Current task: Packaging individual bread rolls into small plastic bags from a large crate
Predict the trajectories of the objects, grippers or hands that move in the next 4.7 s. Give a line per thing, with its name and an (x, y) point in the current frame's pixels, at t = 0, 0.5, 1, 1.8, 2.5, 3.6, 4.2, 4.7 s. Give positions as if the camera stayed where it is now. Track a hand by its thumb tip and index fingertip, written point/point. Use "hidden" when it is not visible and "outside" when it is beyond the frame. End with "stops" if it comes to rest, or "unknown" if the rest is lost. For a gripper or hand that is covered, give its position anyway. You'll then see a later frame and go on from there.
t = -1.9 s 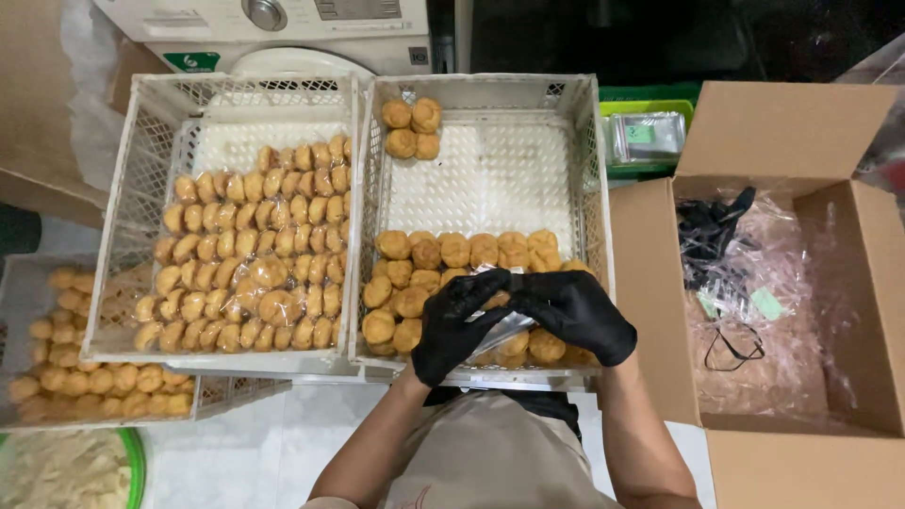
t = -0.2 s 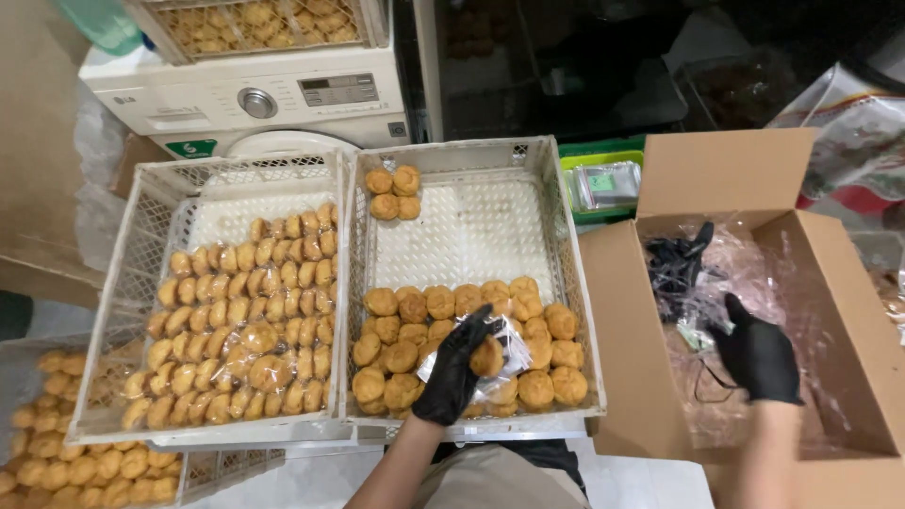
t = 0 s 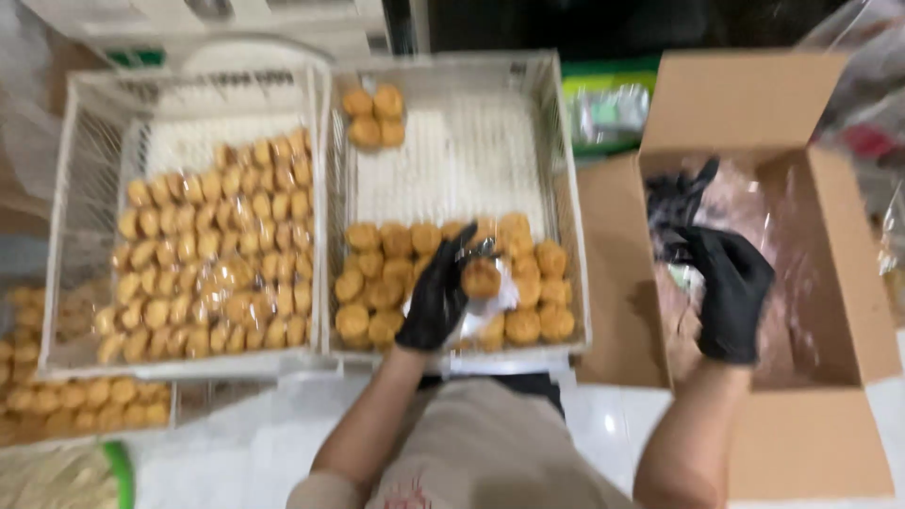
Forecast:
browned bread roll: (481, 279) (472, 284) (391, 274) (271, 259) stops
golden bread roll: hidden hidden hidden hidden hidden (462, 218) (447, 246) (441, 258)
small clear plastic bag: (482, 270) (473, 280) (392, 271) (271, 259) stops
small clear plastic bag: hidden hidden hidden hidden hidden (411, 268) (436, 266) (434, 276)
left hand: (459, 263)/(468, 231) (454, 264)/(459, 240) (368, 280)/(323, 230) (426, 270)/(438, 253) (443, 271)/(436, 257) (415, 269)/(403, 251) (458, 259)/(430, 237) (457, 275)/(420, 244)
right hand: (682, 231)/(674, 223) (490, 259)/(482, 244) (449, 211)/(455, 208) (350, 126)/(357, 103) (421, 193)/(390, 161) (456, 240)/(436, 203) (448, 259)/(441, 225) (428, 268)/(423, 240)

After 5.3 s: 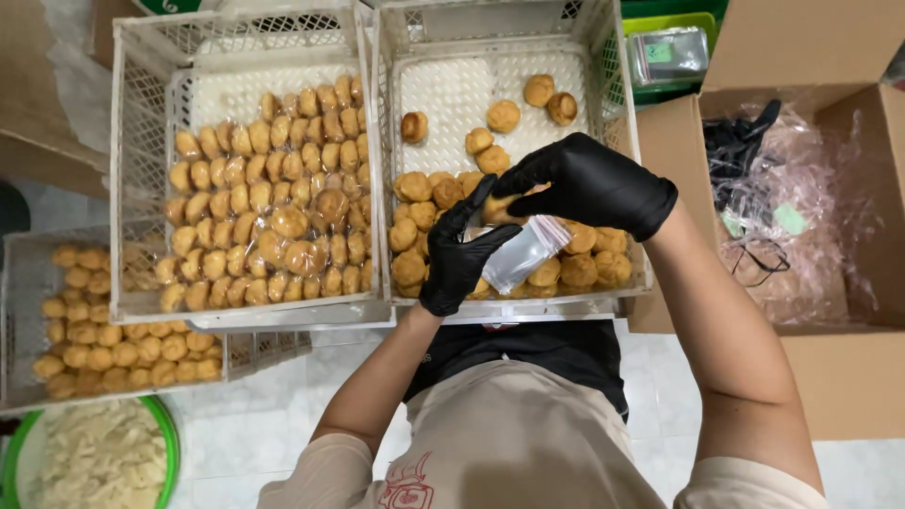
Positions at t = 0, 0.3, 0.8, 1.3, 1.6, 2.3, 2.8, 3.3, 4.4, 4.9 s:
golden bread roll: (501, 208) (502, 218) (514, 233) (524, 246) (538, 262) (547, 241) (538, 256) (337, 242) (298, 221) (298, 221)
golden bread roll: (492, 160) (492, 160) (492, 160) (492, 160) (492, 160) (492, 160) (492, 160) (492, 160) (551, 230) (551, 209)
small clear plastic bag: (486, 221) (496, 225) (505, 220) (524, 244) (540, 263) (547, 241) (537, 253) (337, 242) (298, 221) (298, 221)
left hand: (505, 220)/(484, 189) (501, 216)/(488, 191) (500, 197)/(493, 183) (529, 231)/(512, 191) (562, 251)/(546, 202) (547, 231)/(547, 190) (510, 227)/(518, 214) (395, 242)/(316, 199) (504, 223)/(496, 209) (541, 241)/(521, 213)
right hand: (504, 213)/(504, 204) (507, 218)/(506, 218) (523, 206)/(517, 212) (516, 201)/(530, 194) (599, 181)/(615, 173) (606, 227)/(604, 212) (557, 238)/(545, 224) (512, 150)/(509, 147) (535, 243)/(553, 204) (541, 224)/(558, 193)

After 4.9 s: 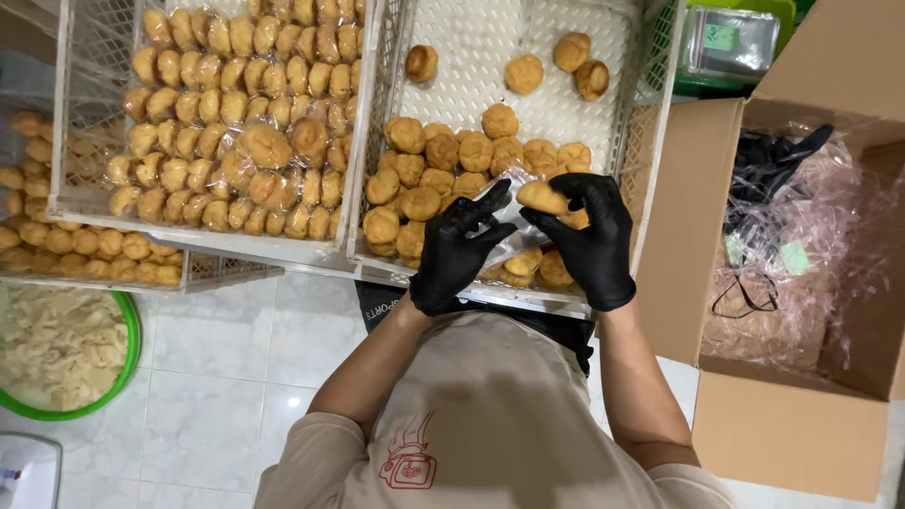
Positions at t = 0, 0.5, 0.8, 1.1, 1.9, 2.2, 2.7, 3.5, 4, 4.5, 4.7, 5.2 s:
golden bread roll: (542, 198) (525, 214) (531, 221) (527, 217) (520, 236) (536, 249) (488, 216) (495, 216) (396, 193) (185, 129) stops
browned bread roll: (591, 79) (591, 79) (591, 79) (591, 79) (591, 79) (591, 79) (591, 79) (591, 79) (591, 79) (569, 98) (555, 124) (565, 166)
small clear plastic bag: (506, 202) (509, 226) (521, 230) (522, 229) (523, 229) (540, 241) (492, 212) (497, 212) (399, 191) (185, 129) stops
left hand: (522, 231)/(508, 195) (539, 234)/(526, 192) (542, 242)/(536, 201) (537, 235)/(538, 199) (537, 221)/(532, 186) (548, 241)/(551, 202) (480, 195)/(492, 155) (478, 200)/(488, 178) (396, 212)/(379, 155) (506, 193)/(483, 168) (505, 183)/(493, 166) (486, 185)/(485, 156)
right hand: (526, 214)/(552, 184) (538, 223)/(546, 201) (548, 230)/(545, 216) (551, 221)/(549, 207) (535, 203)/(543, 186) (585, 203)/(594, 192) (783, 203)/(778, 194) (517, 203)/(524, 183) (516, 138)/(507, 128) (551, 105)/(574, 95) (534, 132)/(543, 104) (543, 178)/(561, 143)

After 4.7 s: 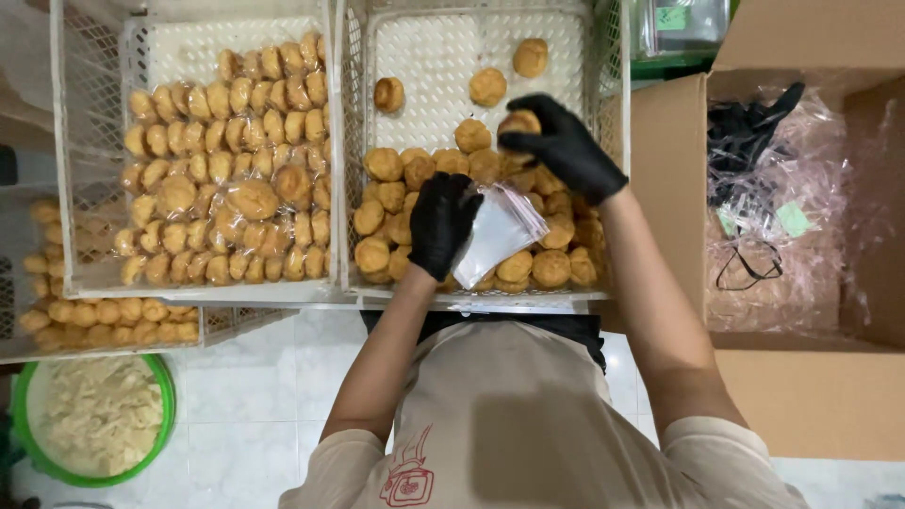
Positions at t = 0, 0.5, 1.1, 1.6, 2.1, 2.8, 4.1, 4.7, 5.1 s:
browned bread roll: (519, 130) (532, 170) (511, 188) (498, 228) (508, 246) (536, 237) (532, 248) (547, 247) (544, 239)
small clear plastic bag: hidden (480, 181) (484, 210) (497, 225) (509, 240) (531, 236) (528, 248) (544, 249) (540, 241)
left hand: (485, 193)/(471, 179) (466, 199)/(460, 171) (510, 213)/(487, 177) (528, 237)/(509, 195) (539, 227)/(524, 193) (542, 225)/(546, 187) (555, 266)/(560, 194) (536, 227)/(562, 183) (523, 209)/(552, 180)
right hand: (501, 141)/(506, 113) (515, 184)/(525, 148) (510, 204)/(513, 180) (523, 224)/(513, 219) (525, 207)/(529, 194) (793, 179)/(803, 163) (787, 195)/(793, 198) (793, 195)/(807, 188) (829, 188)/(836, 168)

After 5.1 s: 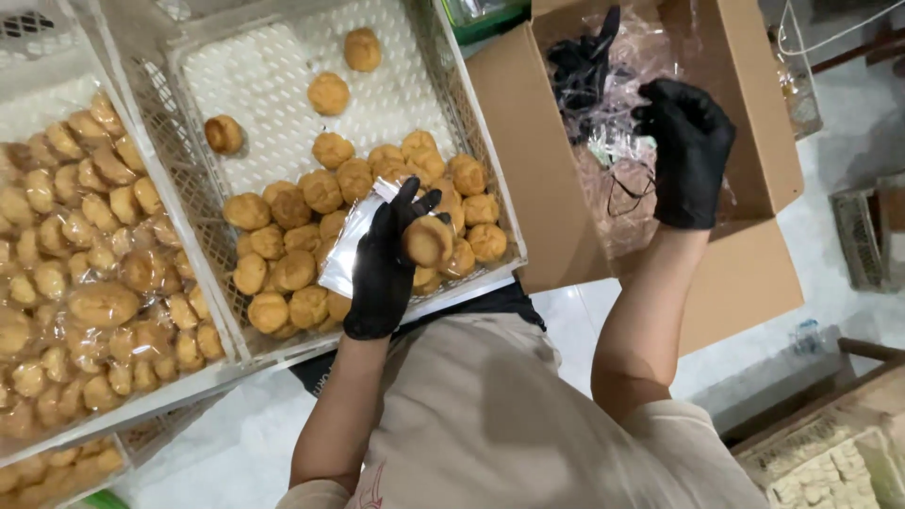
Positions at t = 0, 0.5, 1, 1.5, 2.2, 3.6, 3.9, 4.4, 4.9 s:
browned bread roll: (427, 240) (432, 248) (438, 243) (425, 240) (265, 293) (74, 402) stops
golden bread roll: (362, 49) (362, 49) (362, 49) (362, 49) (362, 49) (348, 67) (369, 77) (393, 227) (387, 203)
small clear plastic bag: (428, 240) (433, 248) (441, 246) (423, 236) (258, 290) (74, 402) stops
small clear plastic bag: hidden hidden hidden hidden hidden hidden hidden (365, 230) (347, 225)
left hand: (394, 220)/(413, 180) (423, 254)/(421, 190) (435, 248)/(427, 186) (407, 247)/(405, 210) (251, 311)/(123, 274) (376, 216)/(342, 190) (357, 216)/(351, 201) (354, 221)/(348, 211) (337, 227)/(325, 221)
right hand: (657, 107)/(657, 87) (645, 125)/(654, 105) (573, 160)/(571, 147) (434, 223)/(430, 199) (388, 240)/(367, 228) (352, 90)/(337, 46) (357, 88)/(348, 49) (381, 230)/(369, 205) (382, 201)/(379, 170)

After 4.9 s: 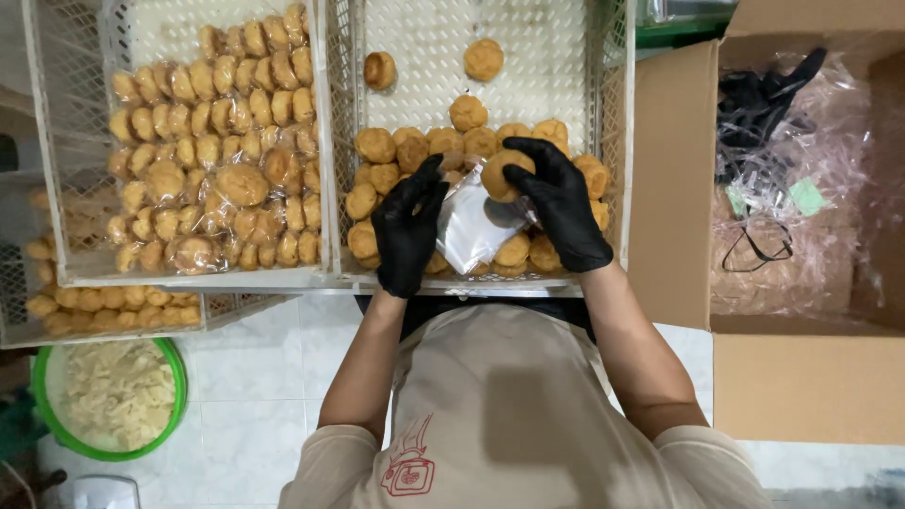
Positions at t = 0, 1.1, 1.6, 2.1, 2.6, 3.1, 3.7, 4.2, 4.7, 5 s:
golden bread roll: (506, 175) (490, 221) (515, 248) (524, 248) (507, 217) (478, 222) (392, 238) (106, 221) stops
golden bread roll: (484, 59) (484, 59) (484, 59) (484, 59) (484, 59) (484, 59) (484, 59) (471, 72) (490, 201) (511, 185)
small clear plastic bag: (464, 184) (489, 225) (517, 242) (527, 246) (508, 216) (478, 216) (395, 235) (106, 221) stops
left hand: (454, 182)/(446, 173) (505, 230)/(489, 190) (518, 224)/(506, 185) (535, 231)/(530, 190) (493, 195)/(508, 171) (476, 204)/(484, 174) (379, 237)/(358, 175) (475, 190)/(454, 167) (459, 192)/(458, 174) (446, 183)/(440, 170)
right hand: (505, 171)/(512, 141) (519, 210)/(510, 204) (509, 205)/(525, 184) (595, 176)/(600, 165) (851, 101)/(850, 86) (508, 219)/(517, 185) (461, 168)/(446, 168) (463, 90)/(477, 47) (484, 211)/(473, 173) (499, 201)/(502, 155)

